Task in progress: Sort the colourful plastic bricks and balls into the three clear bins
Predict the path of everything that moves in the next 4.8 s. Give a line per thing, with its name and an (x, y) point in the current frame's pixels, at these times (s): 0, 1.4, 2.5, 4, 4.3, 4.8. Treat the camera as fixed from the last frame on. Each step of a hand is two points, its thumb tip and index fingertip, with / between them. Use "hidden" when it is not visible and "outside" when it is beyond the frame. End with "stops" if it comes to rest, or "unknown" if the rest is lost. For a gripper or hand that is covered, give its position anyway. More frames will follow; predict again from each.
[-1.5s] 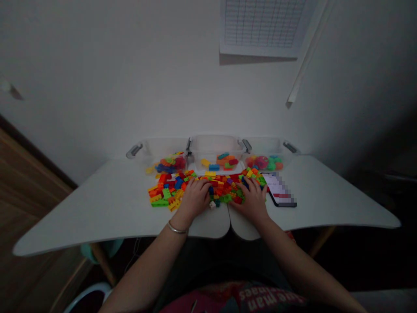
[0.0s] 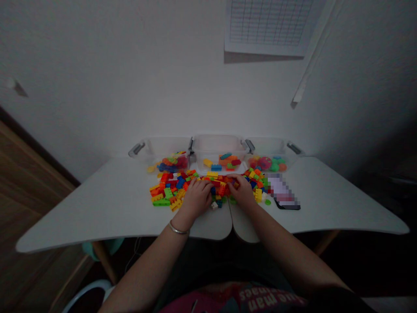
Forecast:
small orange brick: (230, 181) (227, 163) hidden hidden hidden hidden
right hand: (230, 183)/(227, 178) (226, 164)/(222, 160) (219, 186)/(218, 182) (234, 152)/(230, 150) (232, 162)/(228, 157) (219, 189)/(215, 182)

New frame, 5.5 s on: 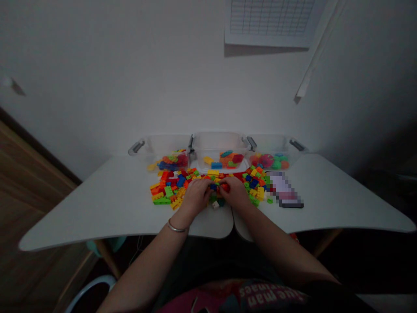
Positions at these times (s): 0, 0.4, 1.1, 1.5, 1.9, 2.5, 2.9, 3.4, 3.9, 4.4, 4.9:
dark blue brick: (213, 187) (208, 182) (213, 184) (232, 152) (237, 145) (231, 154) stops
left hand: (210, 190)/(213, 184) (206, 186)/(208, 179) (208, 187)/(209, 180) (211, 189)/(216, 187) (214, 193)/(219, 189) (215, 194)/(218, 192) (216, 195)/(220, 193) (213, 192)/(219, 192) (207, 190)/(214, 188) (195, 173)/(190, 165) (162, 147)/(166, 145)
right hand: (221, 187)/(218, 185) (220, 188)/(217, 187) (218, 186)/(215, 182) (237, 156)/(235, 155) (243, 144)/(237, 143) (242, 157)/(236, 153) (229, 190)/(224, 185) (227, 191)/(222, 187) (214, 204)/(214, 188) (216, 200)/(214, 191) (219, 198)/(215, 189)

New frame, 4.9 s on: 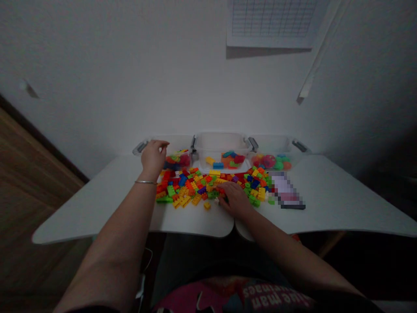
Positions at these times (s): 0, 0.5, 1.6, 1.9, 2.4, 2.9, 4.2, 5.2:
small green brick: hidden hidden hidden (202, 178) (202, 169) (178, 149) hidden hidden
left hand: (165, 147)/(169, 145) (168, 151)/(172, 151) (205, 181)/(202, 180) (205, 180)/(202, 178) (202, 172)/(204, 163) (176, 150)/(182, 148) (216, 180)/(216, 179) (215, 178)/(215, 175)

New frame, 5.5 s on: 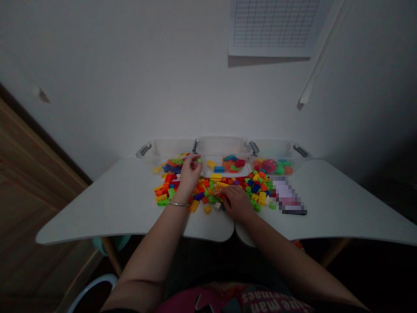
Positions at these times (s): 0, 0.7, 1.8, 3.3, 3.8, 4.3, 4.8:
small green brick: (199, 161) (179, 158) hidden hidden hidden hidden hidden
yellow rectangular brick: (216, 177) (216, 177) (216, 177) (208, 150) (207, 144) (214, 163) (214, 163)
left hand: (200, 163)/(199, 157) (182, 158)/(181, 154) (215, 181)/(217, 172) (207, 155)/(202, 153) (204, 146)/(204, 144) (210, 154)/(212, 154) (210, 166)/(211, 159)

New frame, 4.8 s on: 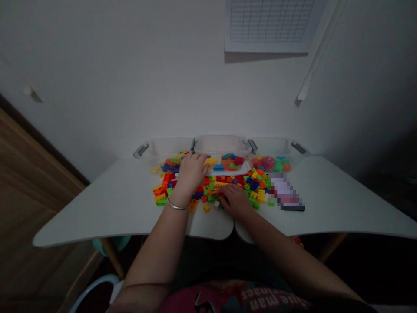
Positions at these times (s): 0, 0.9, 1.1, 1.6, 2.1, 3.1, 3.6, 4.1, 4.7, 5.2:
small bright orange brick: hidden (205, 182) (204, 181) (201, 170) (179, 148) (185, 160) stops
left hand: (208, 165)/(209, 158) (204, 184)/(207, 182) (204, 185)/(206, 180) (204, 173)/(204, 168) (180, 150)/(179, 146) (189, 159)/(185, 146) (205, 188)/(207, 181) (210, 193)/(210, 187) (204, 192)/(206, 187) (205, 190)/(207, 184)

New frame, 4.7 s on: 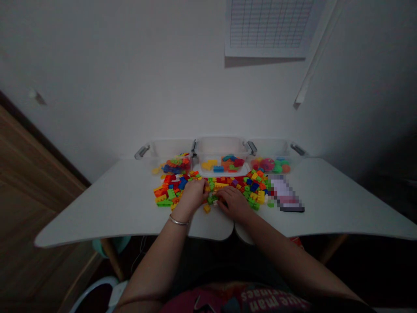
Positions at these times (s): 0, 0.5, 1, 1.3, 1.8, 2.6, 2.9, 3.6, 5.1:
small bright orange brick: (186, 161) (186, 161) (187, 159) (188, 158) (194, 146) (210, 166) stops
small amber brick: hidden hidden hidden hidden hidden hidden hidden (205, 186) (205, 150)

